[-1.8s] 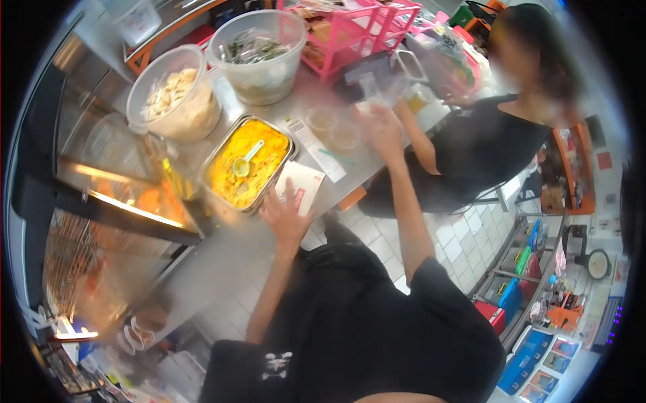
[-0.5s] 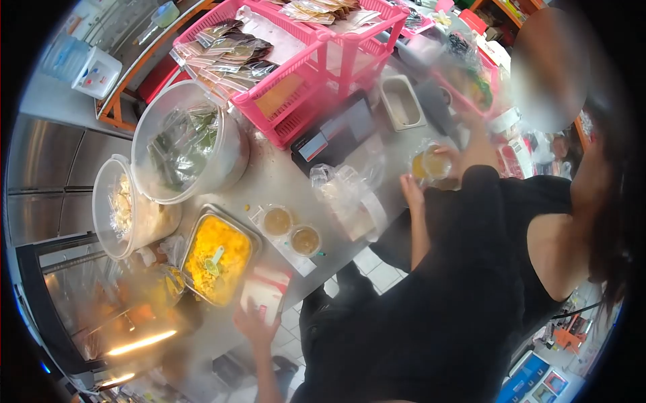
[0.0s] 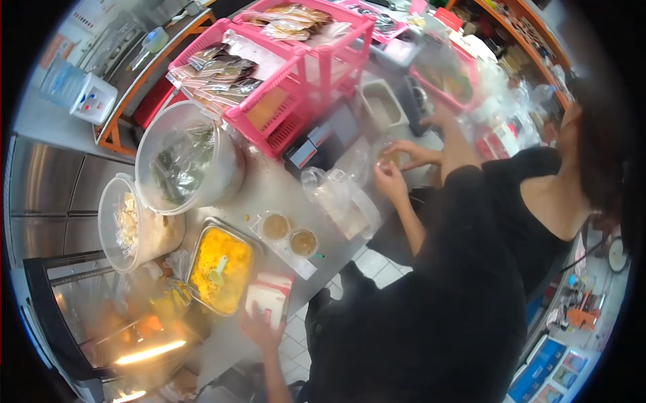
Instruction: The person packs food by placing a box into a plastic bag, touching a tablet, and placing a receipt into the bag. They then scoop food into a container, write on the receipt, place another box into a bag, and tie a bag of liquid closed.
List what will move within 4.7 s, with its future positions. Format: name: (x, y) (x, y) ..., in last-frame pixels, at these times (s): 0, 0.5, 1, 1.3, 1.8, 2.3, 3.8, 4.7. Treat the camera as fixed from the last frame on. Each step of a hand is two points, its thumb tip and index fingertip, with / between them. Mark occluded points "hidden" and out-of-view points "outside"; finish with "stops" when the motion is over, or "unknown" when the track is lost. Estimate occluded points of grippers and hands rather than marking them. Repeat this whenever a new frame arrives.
white and red food box: (266, 300) (265, 306) (268, 306) (265, 306) (260, 317) (257, 328) (283, 314) (283, 314)
drink cup in small clear bag: (390, 158) (390, 158) (390, 158) (390, 158) (390, 158) (390, 158) (416, 171) (414, 179)
left hand: (284, 320)/(255, 302) (282, 318)/(253, 304) (281, 315)/(257, 303) (281, 316)/(257, 305) (280, 323)/(252, 309) (268, 320)/(250, 313) (406, 176)/(403, 175) (405, 165)/(411, 175)
right hand: (414, 159)/(416, 152) (418, 142)/(423, 144) (422, 158)/(426, 159) (361, 229)/(363, 216) (278, 321)/(293, 316) (310, 290)/(319, 288) (425, 148)/(417, 135) (420, 172)/(414, 163)

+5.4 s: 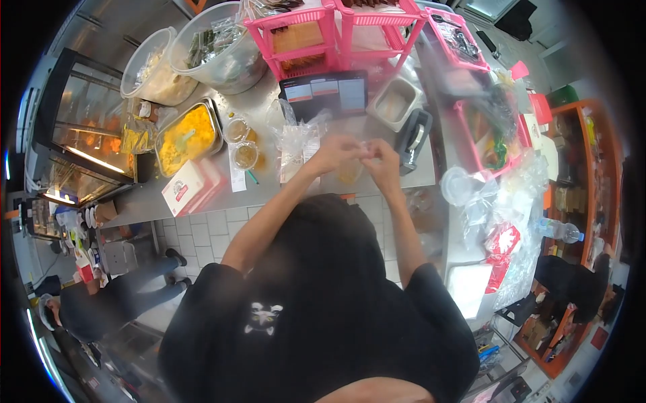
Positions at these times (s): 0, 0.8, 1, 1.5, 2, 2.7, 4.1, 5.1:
drink cup in small clear bag: (349, 168) (345, 173) (341, 178) (343, 176) (347, 181) (337, 161) hidden hidden
left hand: (364, 153)/(362, 153) (335, 175)/(330, 172) (342, 164)/(332, 165) (315, 135)/(323, 148) (328, 148)/(338, 158) (328, 129)/(321, 121) (267, 118)/(290, 134) (285, 140)/(290, 143)
right hand: (361, 155)/(366, 149) (370, 159)/(369, 162) (360, 162)/(356, 167) (363, 166)/(364, 173) (362, 173)/(370, 187) (357, 143)/(349, 136) (296, 161)/(306, 156) (288, 142)/(292, 139)

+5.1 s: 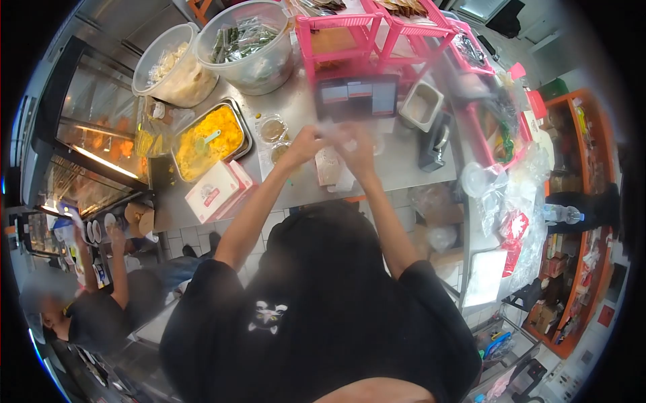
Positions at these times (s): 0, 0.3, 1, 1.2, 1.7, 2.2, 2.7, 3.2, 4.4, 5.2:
bagged food box with receipt: (334, 161) (336, 165) (329, 162) (338, 159) (470, 233) (521, 265) (513, 262) (506, 260) (498, 258) (525, 262)
left hand: (338, 138)/(341, 141) (315, 155)/(331, 151) (324, 147)/(315, 125) (330, 101)/(314, 90) (341, 117)/(309, 93) (355, 116)/(309, 91) (355, 113)/(312, 93) (337, 122)/(315, 106) stops
right hand: (337, 140)/(342, 138) (336, 139)/(337, 134) (328, 157)/(346, 149) (349, 161)/(364, 162) (500, 237)/(494, 241) (539, 272)/(531, 276) (534, 272)/(528, 271) (525, 267)/(517, 270) (521, 260)/(511, 265) (543, 265)/(543, 267)

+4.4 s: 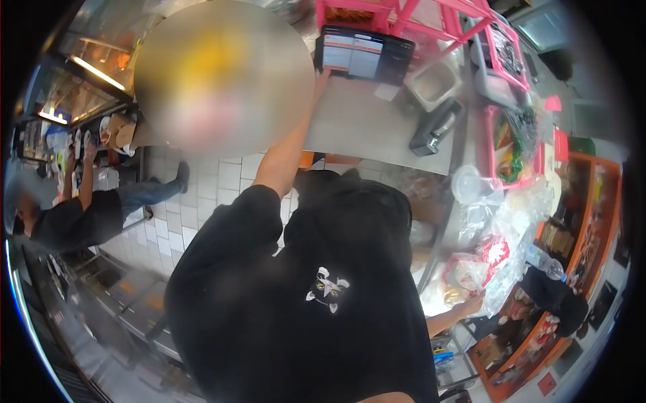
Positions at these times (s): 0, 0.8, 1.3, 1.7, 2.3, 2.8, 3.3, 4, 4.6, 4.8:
bagged food box with receipt: (463, 277) (491, 293) (487, 293) (490, 290) hidden hidden hidden (481, 292) stops
large clear plastic bag: hidden hidden hidden hidden hidden hidden (410, 190) (360, 145) (332, 109) (331, 94)
left hand: (328, 66)/(316, 52) (329, 68)/(310, 50) (308, 115)/(298, 93) (301, 134)/(295, 114) (298, 146)/(300, 141) (308, 153)/(313, 138) (286, 132)/(306, 135) (322, 115)/(331, 122) (310, 120)/(296, 120) (266, 96)/(255, 87)
right hand: (486, 290)/(475, 290) (507, 305)/(507, 307) (496, 296)/(494, 300) (489, 304)/(492, 314) (432, 293)/(434, 295) (467, 291)/(468, 287) (501, 215)/(491, 200) (438, 148)/(445, 148) (375, 116)/(385, 112) (419, 124)/(433, 118)

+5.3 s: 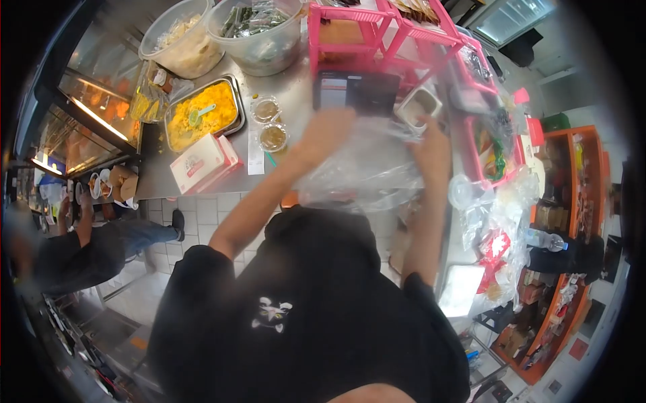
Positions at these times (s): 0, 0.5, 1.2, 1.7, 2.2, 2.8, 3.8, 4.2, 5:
white and red food box: (198, 162) (198, 162) (198, 162) (198, 162) (204, 161) (371, 139) (331, 159) (338, 154) (352, 140)
white and red food box: (225, 162) (225, 162) (225, 162) (225, 162) (220, 175) (374, 170) (358, 169) (367, 163) (378, 154)
large clear plastic bag: (365, 166) (349, 192) (348, 157) (351, 154) (363, 152) stops
small thin clear plastic piece: hidden hidden hidden hidden hidden hidden hidden (495, 98) (439, 125)
left hand: (344, 123)/(345, 116) (300, 200)/(306, 193) (319, 134)/(309, 130) (327, 150)/(327, 131) (179, 170)/(194, 168) (333, 128)/(341, 137) (316, 151)/(312, 155) (327, 145)/(320, 150) (354, 165)/(354, 118)
right hand: (420, 140)/(430, 126) (403, 217)/(398, 218) (365, 161)/(367, 152) (363, 161)/(360, 135) (205, 150)/(214, 150) (388, 128)/(395, 125) (475, 94)/(476, 94) (494, 85)/(495, 87) (431, 129)/(428, 124)

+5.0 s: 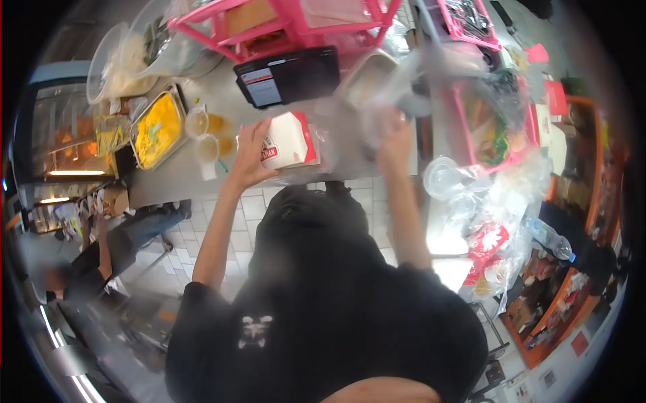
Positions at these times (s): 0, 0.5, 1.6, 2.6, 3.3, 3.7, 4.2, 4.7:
white and red food box: (276, 141) (276, 155) (275, 156) (275, 156) (275, 156) (275, 156) (277, 150) (280, 142)
large clear plastic bag: (313, 143) (313, 143) (313, 143) (272, 143) (279, 142) (271, 165) (278, 150) (261, 116)
left hand: (281, 169)/(269, 119) (282, 177)/(280, 132) (224, 155)/(228, 159) (209, 119)/(207, 123) (202, 140)/(197, 137) (198, 177)/(205, 187) (273, 165)/(263, 122) (278, 112)/(268, 83)
right hand: (374, 114)/(373, 105) (337, 158)/(342, 142) (488, 86)/(488, 85) (289, 91)/(289, 90) (294, 121)/(300, 116) (306, 165)/(307, 165) (217, 188)/(236, 184) (294, 110)/(300, 119)

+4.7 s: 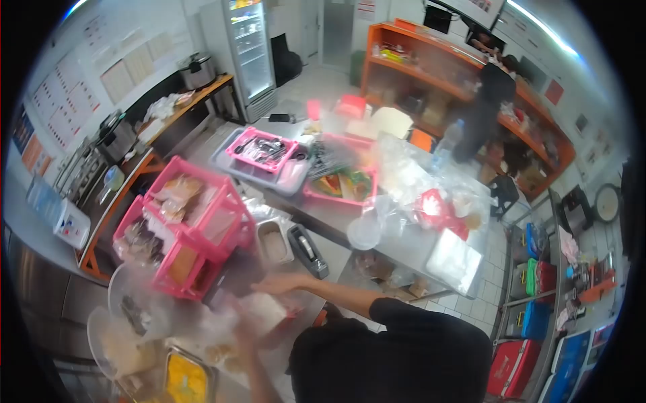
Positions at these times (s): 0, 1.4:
white and red food box: (262, 312) (279, 318)
large clear plastic bag: (242, 316) (281, 325)
left hand: (245, 298)/(225, 288) (275, 326)/(269, 326)
right hand: (250, 289)/(260, 295) (268, 240)/(270, 239)

